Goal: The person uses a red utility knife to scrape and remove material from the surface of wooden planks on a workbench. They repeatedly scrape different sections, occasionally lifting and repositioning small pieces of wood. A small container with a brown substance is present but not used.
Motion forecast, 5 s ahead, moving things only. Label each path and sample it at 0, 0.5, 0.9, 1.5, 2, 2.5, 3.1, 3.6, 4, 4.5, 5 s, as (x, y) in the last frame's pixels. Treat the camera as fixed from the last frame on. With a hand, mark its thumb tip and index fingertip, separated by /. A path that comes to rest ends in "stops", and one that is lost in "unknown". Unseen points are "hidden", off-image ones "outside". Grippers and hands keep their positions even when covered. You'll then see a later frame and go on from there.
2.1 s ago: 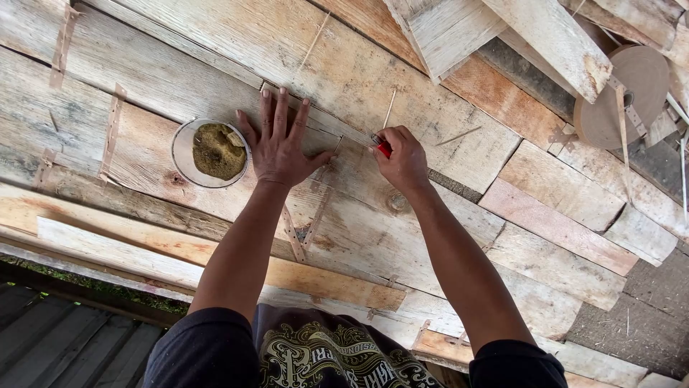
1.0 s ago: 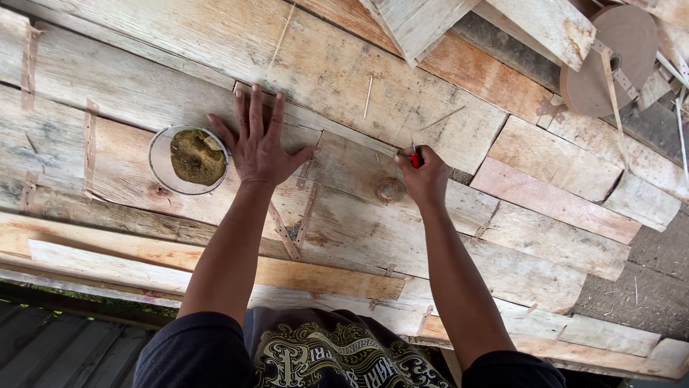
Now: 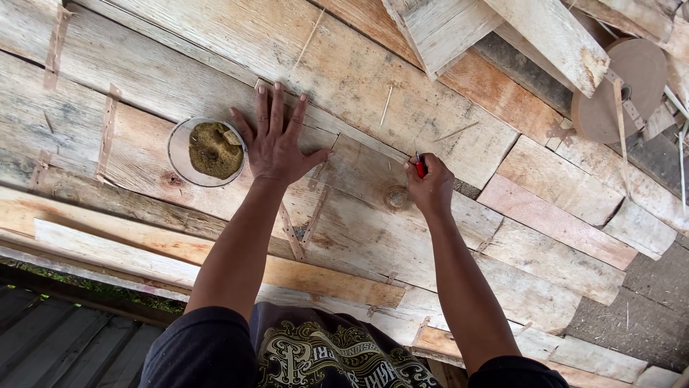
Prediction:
red utility knife: (421, 167) (420, 167) (378, 141) (320, 114) (316, 112) (315, 111) (314, 109) (322, 113) (330, 118) (345, 123) (356, 129)
left hand: (329, 156)/(306, 93) (331, 155)/(304, 92) (334, 151)/(296, 88) (330, 154)/(291, 88) stops
right hand: (408, 164)/(413, 161) (408, 162)/(413, 161) (367, 141)/(371, 136) (323, 120)/(326, 118) (319, 117)/(325, 117) (317, 117)/(324, 116) (319, 115)/(324, 114) (325, 120)/(329, 119) (335, 124)/(339, 122) (351, 131)/(356, 127) (360, 136)/(365, 133)

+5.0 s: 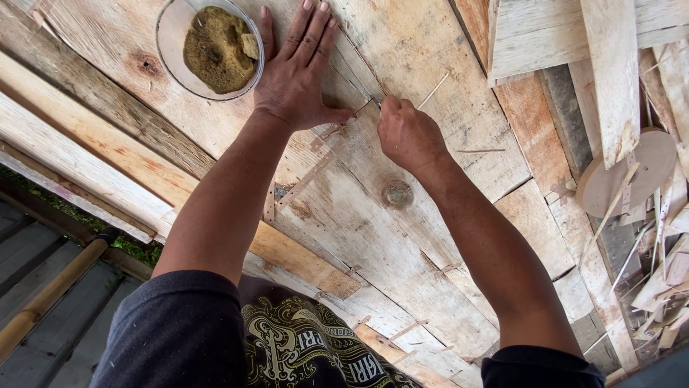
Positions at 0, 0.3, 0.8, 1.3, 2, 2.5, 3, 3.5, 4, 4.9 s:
red utility knife: (382, 107) (385, 109) (391, 117) (398, 128) (408, 141) (413, 147) (417, 152) (425, 162) (437, 179) (409, 161)
left hand: (354, 119)/(335, 20) (354, 120)/(334, 20) (353, 117)/(337, 19) (353, 117)/(337, 21) (354, 120)/(335, 20) (351, 117)/(338, 19) (353, 120)/(338, 19) (353, 120)/(338, 17) (355, 119)/(340, 19) (344, 90)/(347, 26)
right hand: (383, 117)/(390, 115) (389, 121)/(393, 119) (392, 130)/(398, 127) (400, 140)/(404, 140) (405, 153)/(412, 155) (413, 156)/(418, 161) (416, 164)/(423, 165) (424, 171)/(431, 175) (438, 187)/(445, 192) (399, 157)/(412, 149)

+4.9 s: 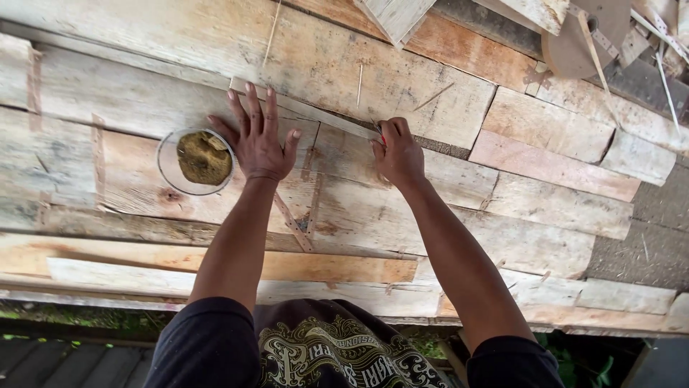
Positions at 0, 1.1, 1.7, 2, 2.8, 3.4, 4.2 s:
red utility knife: (383, 140) (346, 120) (359, 105) (365, 86) (437, 126) (469, 63) (395, 168)
narrow pale veneer strip: (312, 112) (310, 151) (310, 151) (310, 151) (310, 151) (310, 151) (327, 159)
thin pale wood splinter: (360, 85) (360, 85) (360, 85) (356, 76) (440, 93) (490, 14) hidden
thin brown wood splinter: (434, 96) (434, 96) (434, 96) (434, 96) (434, 96) (515, 12) hidden
left hand: (297, 125)/(270, 86) (298, 116)/(296, 111) (303, 95)/(297, 96) (322, 84)/(316, 74) (415, 92)/(414, 82) (478, 19)/(469, 8) (304, 147)/(307, 125)
right hand: (374, 143)/(380, 130) (349, 126)/(354, 124) (356, 110)/(361, 109) (361, 89)/(366, 96) (442, 104)/(438, 113) (473, 33)/(477, 44) (383, 175)/(390, 160)

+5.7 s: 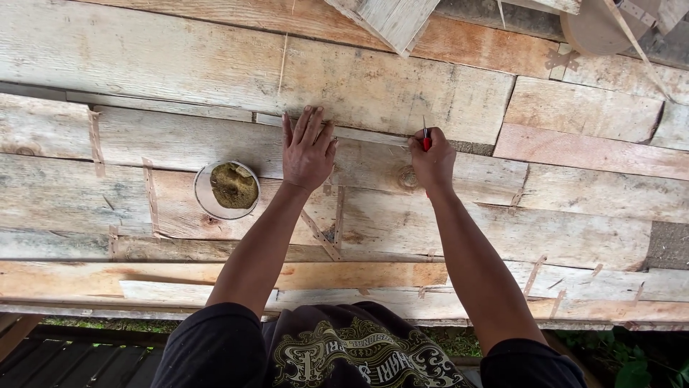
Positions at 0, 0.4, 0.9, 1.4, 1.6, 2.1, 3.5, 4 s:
red utility knife: (426, 140) (422, 141) (422, 142) (421, 141) (422, 141) (418, 140) (402, 167) (356, 228)
left hand: (336, 138)/(334, 122) (337, 144)/(333, 116) (346, 154)/(343, 119) (346, 154)/(342, 117) (346, 154)/(341, 117) (346, 153)/(340, 117) (351, 174)/(339, 135) (301, 218)/(302, 209)
right hand: (412, 141)/(416, 138) (404, 147)/(413, 140) (403, 145)/(413, 140) (401, 143)/(414, 141) (403, 143)/(415, 140) (403, 141)/(414, 139) (401, 168)/(405, 147) (343, 236)/(350, 227)

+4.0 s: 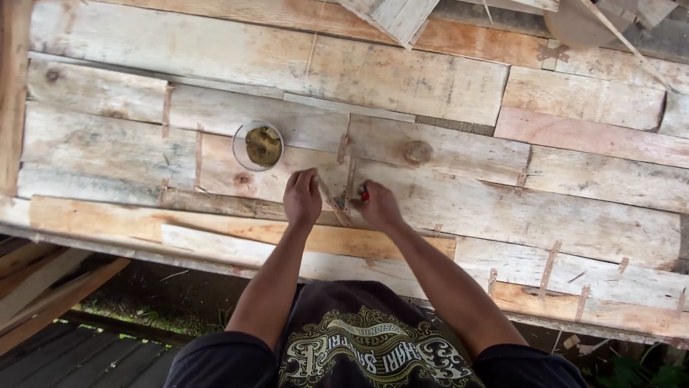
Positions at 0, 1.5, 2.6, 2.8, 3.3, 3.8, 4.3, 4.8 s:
red utility knife: (364, 194) (286, 253) (506, 179) (513, 159) (526, 153) stops
wide whitish veneer piece: (228, 248) (229, 246) (449, 177) (465, 149) (480, 139) stops
left hand: (314, 177)/(316, 170) (193, 226)/(181, 217) (400, 165)/(397, 160) (412, 143)/(404, 139) (417, 134)/(414, 129) (417, 138)/(415, 131) (452, 157)/(450, 127) (451, 158)/(452, 129)
right hand: (352, 199)/(359, 193) (259, 262)/(265, 250) (491, 188)/(497, 178) (495, 170)/(507, 147) (502, 155)/(508, 129) (498, 152)/(505, 127) stops

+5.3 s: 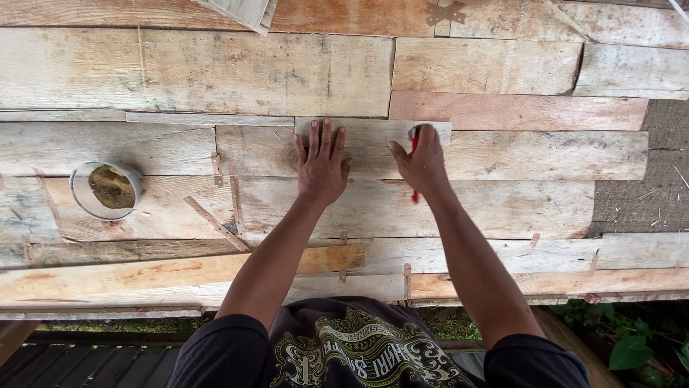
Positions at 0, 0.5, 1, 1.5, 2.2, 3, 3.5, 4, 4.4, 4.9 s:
red utility knife: (416, 160) (392, 169) (391, 169) (391, 175) (393, 186) (393, 202) (337, 229) (335, 236) (335, 236) (338, 248)
wide whitish veneer piece: (372, 134) (372, 134) (372, 134) (371, 134) (371, 134) (364, 162) (312, 216) stops
left hand: (350, 159)/(343, 128) (348, 162)/(355, 133) (347, 162)/(355, 133) (347, 162)/(354, 133) (346, 161)/(354, 133) (359, 175)/(361, 152) (313, 230)/(304, 210) (312, 225)/(307, 202) stops
right hand: (388, 144)/(411, 136) (384, 143)/(386, 153) (383, 145)/(386, 151) (382, 148)/(383, 157) (388, 162)/(382, 171) (384, 184)/(383, 187) (331, 223)/(335, 224) (321, 219)/(327, 220) (319, 219)/(326, 218) (320, 232)/(325, 232)

